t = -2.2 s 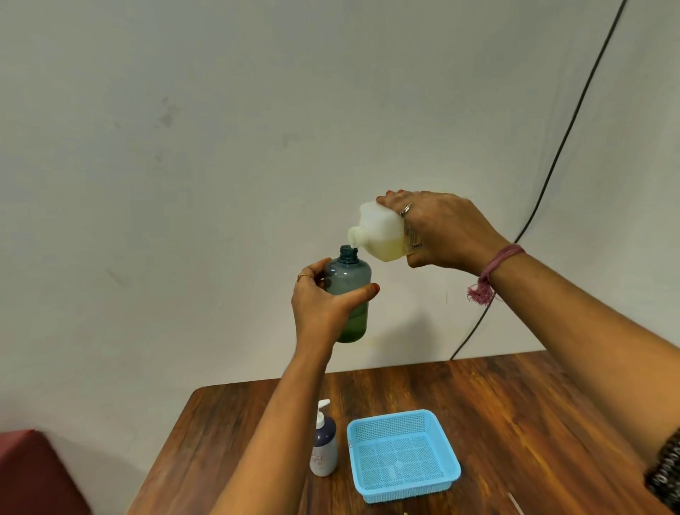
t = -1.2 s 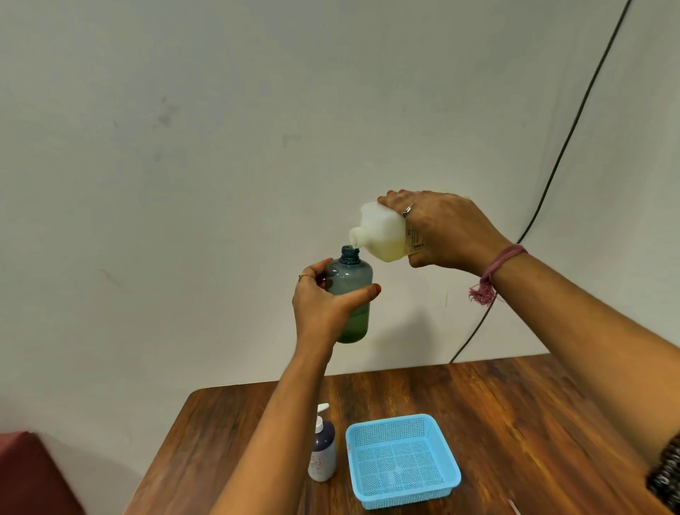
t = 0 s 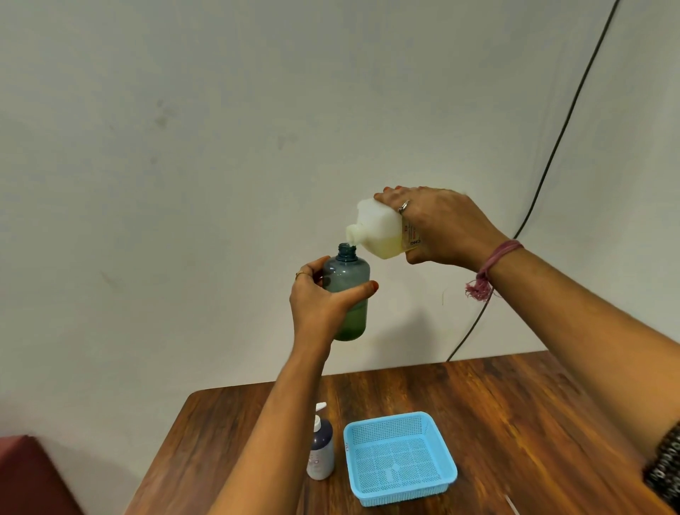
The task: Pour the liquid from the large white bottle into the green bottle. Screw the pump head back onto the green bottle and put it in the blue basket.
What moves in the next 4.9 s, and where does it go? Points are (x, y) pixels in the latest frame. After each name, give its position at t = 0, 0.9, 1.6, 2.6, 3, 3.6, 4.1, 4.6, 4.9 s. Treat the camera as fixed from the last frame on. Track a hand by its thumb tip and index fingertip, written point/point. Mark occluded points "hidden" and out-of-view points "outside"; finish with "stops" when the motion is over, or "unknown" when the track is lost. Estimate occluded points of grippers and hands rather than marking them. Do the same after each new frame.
green translucent bottle: (346, 294) (348, 294) (349, 295) (348, 387) (364, 484) outside outside outside outside
large white rectangular bottle: (386, 228) (385, 228) (387, 233) (440, 353) (464, 448) outside stops
left hand: (374, 285)/(326, 255) (375, 284)/(328, 255) (375, 286)/(328, 258) (369, 392)/(333, 352) (384, 503)/(351, 452) outside outside outside outside
right hand: (410, 252)/(380, 189) (409, 252)/(379, 189) (406, 258)/(385, 195) (422, 367)/(445, 333) (445, 466)/(473, 427) outside outside outside outside

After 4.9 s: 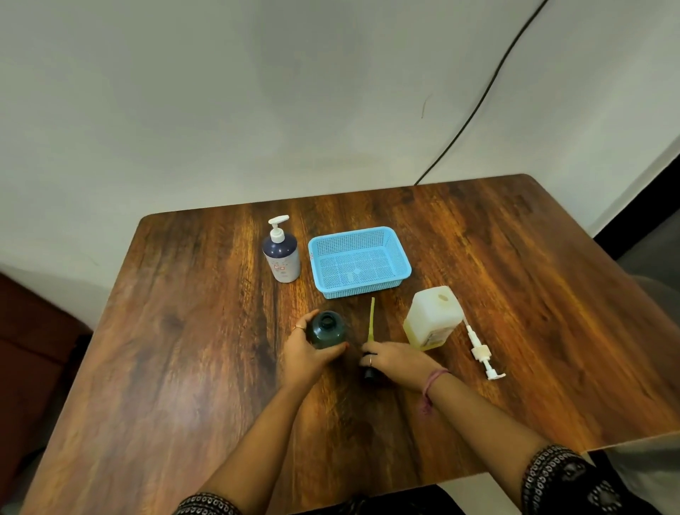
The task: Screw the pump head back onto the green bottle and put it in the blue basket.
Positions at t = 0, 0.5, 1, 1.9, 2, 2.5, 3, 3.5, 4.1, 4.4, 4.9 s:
green translucent bottle: (327, 332) (337, 260) (360, 154) (397, 77) (401, 74) (413, 73) (422, 74) (429, 80) (425, 76) (425, 80) (430, 84)
dark pump head with yellow tube: (370, 348) (391, 190) outside outside outside outside outside outside outside outside outside
left hand: (346, 347)/(320, 313) (359, 270)/(329, 236) (389, 149)/(348, 118) (433, 55)/(382, 27) (437, 51)/(385, 23) (450, 49)/(400, 23) (461, 50)/(407, 26) (467, 55)/(416, 31) (466, 52)/(411, 30) (463, 57)/(409, 34) (468, 63)/(415, 42)
right hand: (375, 363)/(355, 356) (391, 205)/(389, 180) outside outside outside outside outside outside (438, 4)/outside (433, 15)/outside (432, 3)/outside

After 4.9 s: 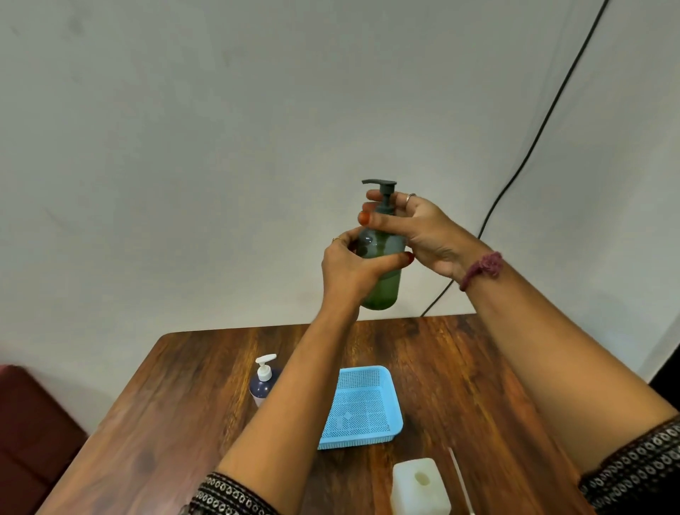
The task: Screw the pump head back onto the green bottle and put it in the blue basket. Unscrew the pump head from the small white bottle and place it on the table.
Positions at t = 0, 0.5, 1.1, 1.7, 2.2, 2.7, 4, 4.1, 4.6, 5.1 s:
green translucent bottle: (381, 265) (374, 268) (366, 273) (347, 321) (332, 388) (330, 407) (332, 415) stops
dark pump head with yellow tube: (386, 205) (375, 209) (367, 221) (339, 283) (323, 356) (321, 379) (310, 374) stops
small white bottle with navy top: (262, 389) (262, 389) (262, 389) (262, 389) (262, 389) (262, 389) (252, 390) (256, 383) (331, 363) (378, 340)
white pump head with tube: (265, 370) (265, 370) (265, 370) (265, 370) (265, 370) (265, 370) (256, 358) (262, 349) (340, 310) (384, 276)
left hand: (409, 254)/(370, 232) (400, 254)/(359, 233) (384, 263)/(347, 237) (359, 327)/(320, 291) (242, 413)/(235, 393) (225, 425)/(225, 406) (263, 400)/(245, 364) (267, 396)/(248, 356) (348, 373)/(323, 328) (405, 343)/(367, 299)
right hand: (366, 219)/(367, 200) (361, 225)/(365, 211) (343, 246)/(368, 214) (322, 321)/(339, 284) (308, 386)/(323, 358) (304, 409)/(321, 380) (314, 418)/(331, 383) (312, 402)/(329, 369) (318, 310)/(321, 286) (365, 284)/(361, 272)

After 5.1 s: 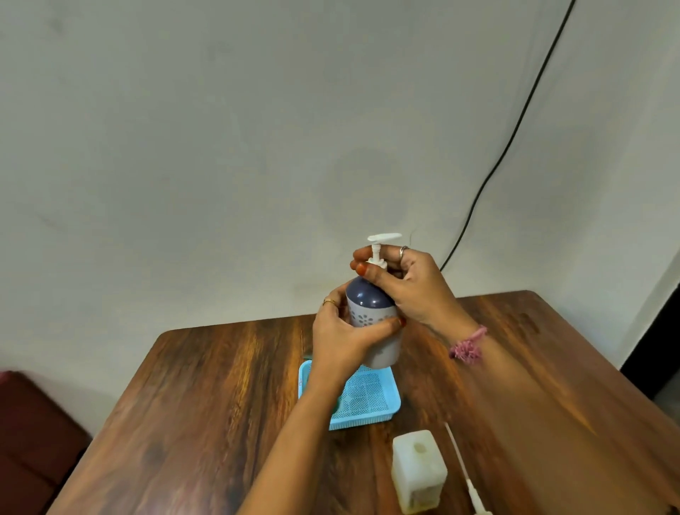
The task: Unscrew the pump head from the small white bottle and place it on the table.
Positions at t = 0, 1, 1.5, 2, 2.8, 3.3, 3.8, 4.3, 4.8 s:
small white bottle with navy top: (374, 321) (396, 293) (406, 290) (401, 287) (400, 291) (394, 292) (395, 296) (381, 316) (358, 329)
white pump head with tube: (377, 260) (403, 233) (406, 232) (405, 228) (401, 230) (397, 232) (401, 234) (419, 210) (407, 194)
left hand: (399, 321)/(362, 283) (418, 298)/(386, 258) (434, 290)/(397, 257) (424, 285)/(390, 253) (430, 290)/(388, 255) (419, 291)/(379, 258) (419, 295)/(379, 260) (405, 324)/(365, 283) (380, 339)/(344, 300)
right hand: (359, 268)/(355, 257) (393, 241)/(384, 226) (403, 236)/(397, 216) (390, 234)/(411, 203) (402, 229)/(409, 204) (391, 232)/(403, 204) (388, 241)/(406, 216) (414, 219)/(421, 200) (404, 198)/(411, 182)

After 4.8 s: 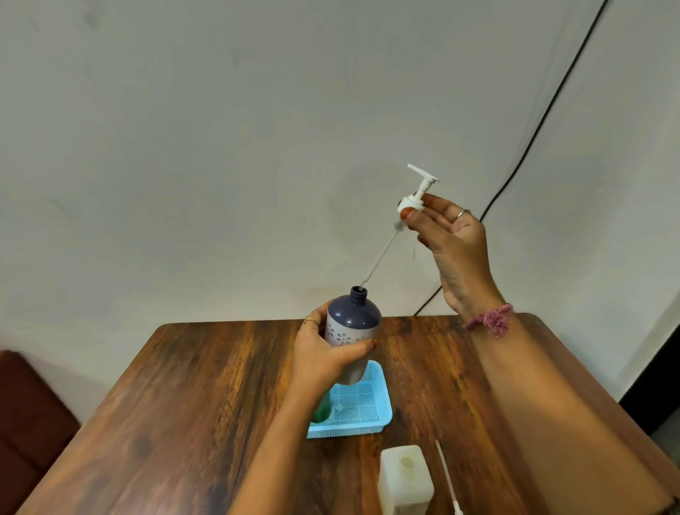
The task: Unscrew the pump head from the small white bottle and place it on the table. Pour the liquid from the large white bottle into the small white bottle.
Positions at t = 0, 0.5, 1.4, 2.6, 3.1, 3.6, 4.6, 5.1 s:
large white rectangular bottle: (405, 483) (405, 483) (405, 483) hidden (415, 431) (445, 282) (467, 143) (469, 141)
small white bottle with navy top: (352, 336) (303, 342) (274, 480) (280, 478) (309, 431) (367, 298) (424, 207) (427, 207)
white pump head with tube: (410, 206) (361, 209) outside outside outside outside hidden hidden
left hand: (373, 348)/(340, 306) (323, 354)/(295, 312) outside/(268, 459) (293, 513)/(276, 455) (326, 457)/(306, 406) (391, 302)/(353, 265) (452, 197)/(406, 174) (456, 199)/(410, 173)
right hand: (406, 210)/(415, 195) (360, 213)/(374, 198) outside unknown

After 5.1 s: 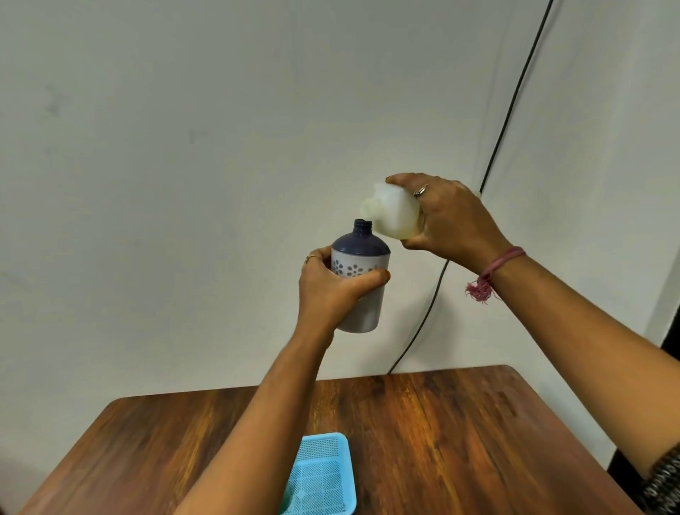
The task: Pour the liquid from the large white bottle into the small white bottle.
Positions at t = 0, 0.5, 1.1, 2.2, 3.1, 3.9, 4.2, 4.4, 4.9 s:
large white rectangular bottle: (402, 211) (401, 209) (409, 205) (410, 206) stops
right hand: (402, 240)/(393, 179) (400, 237)/(391, 176) (408, 236)/(397, 175) (412, 236)/(398, 177) (413, 232)/(397, 177) (416, 232)/(398, 178) stops

